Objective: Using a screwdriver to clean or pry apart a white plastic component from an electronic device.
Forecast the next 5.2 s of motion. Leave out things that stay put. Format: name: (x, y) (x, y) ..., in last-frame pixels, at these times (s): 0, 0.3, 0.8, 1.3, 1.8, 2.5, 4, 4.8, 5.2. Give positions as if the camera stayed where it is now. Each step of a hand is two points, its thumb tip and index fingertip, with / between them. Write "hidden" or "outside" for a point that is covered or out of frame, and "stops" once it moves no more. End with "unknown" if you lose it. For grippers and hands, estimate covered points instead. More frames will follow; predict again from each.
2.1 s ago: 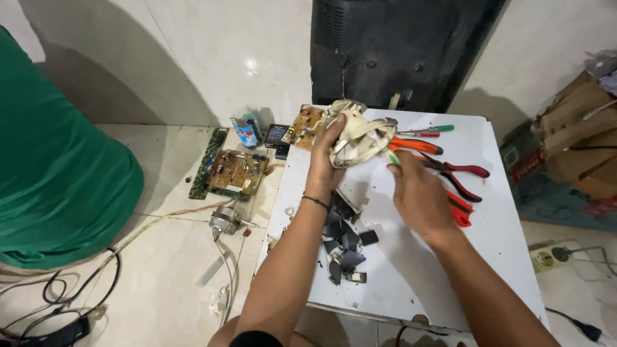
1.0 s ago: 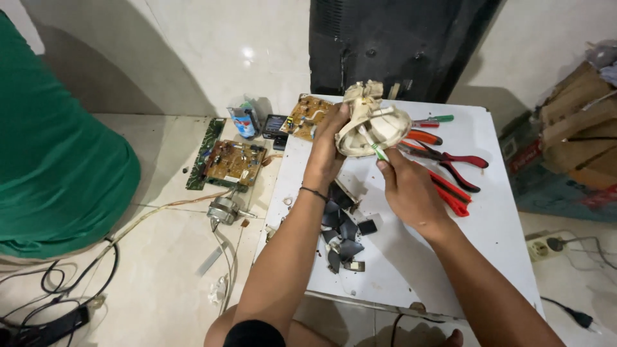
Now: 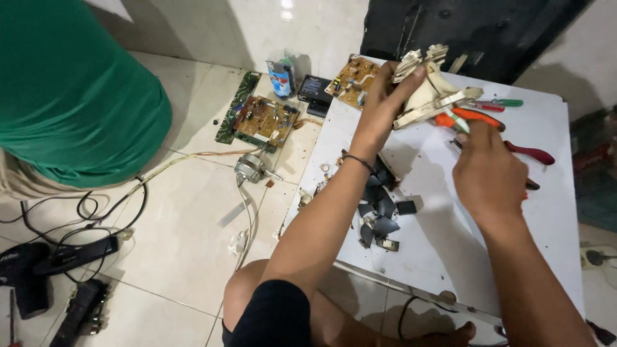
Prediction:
cream plastic funnel-shaped yoke housing: (431, 89) (418, 80) (417, 81) (404, 80) (294, 77) (336, 85) (408, 82) (392, 80) (392, 82)
green and white toothbrush: (462, 126) (418, 149) (442, 143) (446, 118) (331, 103) (393, 105) (410, 152) (413, 149) (412, 145)
left hand: (418, 75)/(415, 73) (402, 51)/(381, 60) (397, 58)/(372, 66) (389, 57)/(368, 51) (273, 71)/(259, 61) (314, 71)/(308, 63) (394, 62)/(388, 49) (373, 46)/(364, 30) (353, 56)/(376, 56)
right hand: (471, 142)/(475, 128) (425, 155)/(424, 176) (446, 152)/(443, 146) (444, 128)/(441, 130) (336, 113)/(334, 108) (403, 119)/(401, 109) (419, 161)/(416, 179) (420, 158)/(410, 160) (417, 155)/(411, 158)

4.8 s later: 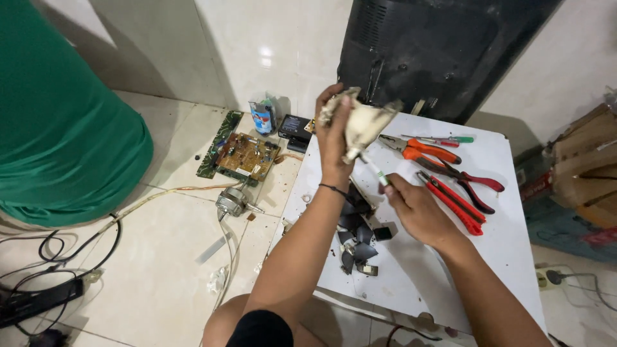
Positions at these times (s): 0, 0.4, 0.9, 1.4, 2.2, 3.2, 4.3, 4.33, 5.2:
cream plastic funnel-shaped yoke housing: (362, 122) (363, 124) (365, 126) (375, 130) (379, 137) (384, 144) (381, 141) (383, 141) (367, 128)
green and white toothbrush: (383, 180) (382, 177) (381, 181) (376, 181) (404, 164) (398, 178) (402, 165) (406, 163) (406, 169)
left hand: (346, 96)/(338, 83) (330, 103)/(348, 102) (333, 103)/(351, 110) (353, 101)/(351, 104) (368, 105)/(370, 100) (388, 117)/(381, 108) (380, 112)/(373, 105) (382, 113)/(375, 106) (354, 99)/(350, 102)
right hand: (389, 188)/(381, 190) (387, 186)/(382, 189) (385, 192)/(380, 191) (381, 184)/(374, 200) (407, 174)/(407, 171) (401, 189)/(401, 189) (403, 173)/(404, 168) (404, 174)/(407, 167) (409, 187)/(408, 171)

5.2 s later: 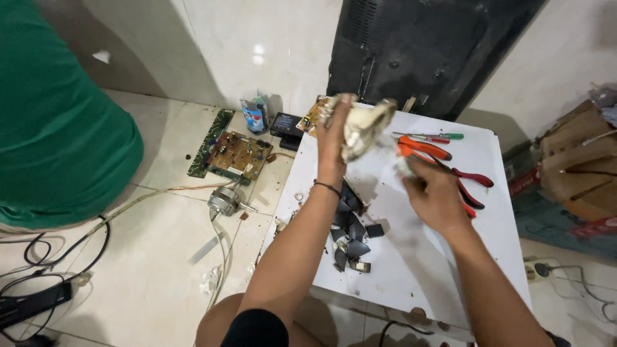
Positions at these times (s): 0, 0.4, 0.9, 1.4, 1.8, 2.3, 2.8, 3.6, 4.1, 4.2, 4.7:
cream plastic funnel-shaped yoke housing: (362, 125) (388, 147) (420, 133) (388, 114) (400, 125) (385, 146) (382, 157) stops
green and white toothbrush: (402, 166) (432, 150) (458, 147) (395, 161) (409, 154) (411, 163) (400, 173) (404, 179) (401, 193) (384, 205) (415, 178)
left hand: (348, 96)/(344, 100) (402, 150)/(380, 105) (423, 160)/(399, 99) (369, 110)/(357, 93) (396, 125)/(382, 101) (399, 144)/(388, 119) (402, 147)/(392, 127) (400, 146)/(391, 131) (401, 147)/(389, 130) stops
right hand: (405, 184)/(404, 167) (427, 156)/(420, 168) (416, 158)/(441, 156) (401, 170)/(388, 181) (405, 166)/(401, 175) (411, 172)/(415, 173) (397, 188)/(405, 194) (406, 197)/(408, 203) (410, 204)/(413, 209) (398, 215)/(397, 220) (424, 191)/(427, 193)

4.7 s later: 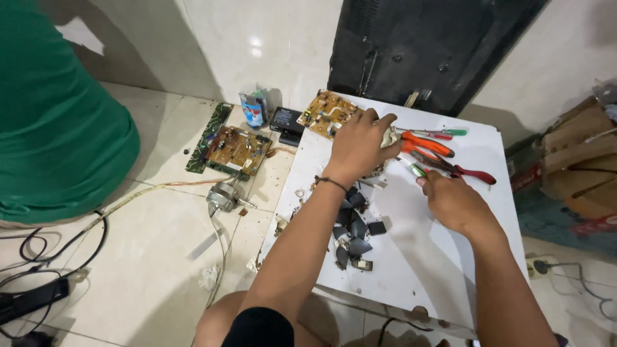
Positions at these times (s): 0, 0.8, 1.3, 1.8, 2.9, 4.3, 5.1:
cream plastic funnel-shaped yoke housing: (387, 147) (390, 120) (382, 114) (381, 112) (391, 117) (381, 112) (347, 103)
green and white toothbrush: (417, 172) (412, 155) (411, 158) (405, 160) (412, 150) (419, 147) (394, 177)
left hand: (403, 141)/(393, 118) (394, 144)/(397, 97) (397, 121)/(385, 90) (380, 110)/(383, 87) (399, 125)/(386, 86) (396, 132)/(372, 87) (366, 104)/(330, 73)
right hand: (426, 185)/(429, 187) (417, 168)/(417, 164) (415, 169)/(412, 170) (410, 175)/(410, 166) (416, 162)/(415, 150) (428, 154)/(417, 169) (412, 191)/(396, 178)

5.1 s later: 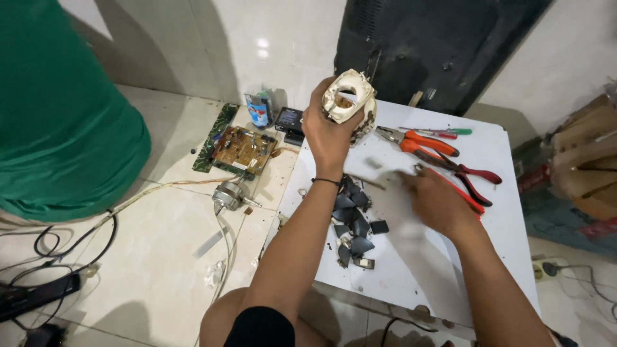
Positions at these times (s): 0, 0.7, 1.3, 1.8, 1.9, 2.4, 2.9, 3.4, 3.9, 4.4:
cream plastic funnel-shaped yoke housing: (350, 104) (368, 116) (381, 130) (389, 132) (371, 115) (364, 113) (373, 119) (373, 120) (374, 120) (379, 120)
green and white toothbrush: (398, 178) (423, 154) (419, 159) (425, 149) (428, 155) (402, 183) stops
red and black needle-nose pliers: (461, 171) (461, 171) (461, 171) (461, 171) (461, 171) (470, 171) (472, 166) (490, 174) stops
orange-handled pliers: (415, 141) (415, 141) (415, 141) (415, 141) (415, 141) (415, 141) (415, 141) (415, 141) (415, 141) (427, 148)
left hand: (369, 105)/(334, 74) (376, 110)/(350, 86) (392, 141)/(380, 98) (401, 144)/(390, 98) (383, 125)/(364, 83) (368, 101)/(336, 80) (376, 105)/(345, 80) (375, 110)/(347, 87) (380, 107)/(349, 93) (383, 108)/(350, 95)
right hand: (416, 192)/(400, 179) (430, 167)/(423, 150) (418, 169)/(409, 153) (422, 166)/(414, 140) (431, 173)/(416, 152) (431, 169)/(443, 157) (451, 167)/(455, 155) (473, 164)/(480, 157) (432, 169)/(438, 139) (421, 165)/(445, 146)

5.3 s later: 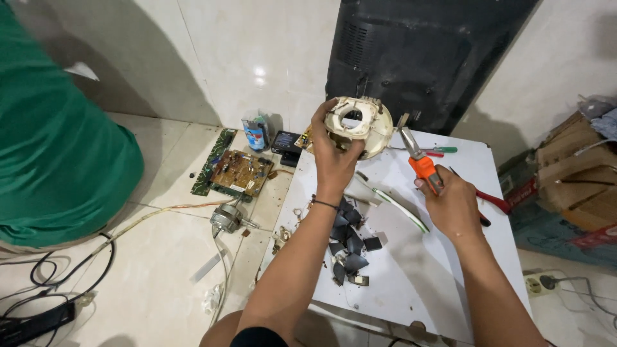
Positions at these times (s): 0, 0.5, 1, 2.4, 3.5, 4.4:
cream plastic funnel-shaped yoke housing: (360, 125) (370, 134) (366, 133) (365, 136) (364, 136) (403, 113)
orange-handled pliers: (422, 166) (413, 171) (401, 177) (404, 184) (416, 182) (437, 175)
left hand: (363, 132)/(331, 102) (364, 135)/(351, 99) (370, 132)/(338, 100) (368, 151)/(362, 108) (377, 134)/(345, 94) (393, 151)/(350, 92)
right hand: (418, 181)/(429, 190) (416, 186)/(418, 187) (407, 209)/(396, 184) (408, 199)/(406, 193) (417, 204)/(415, 181) (433, 191)/(432, 177)

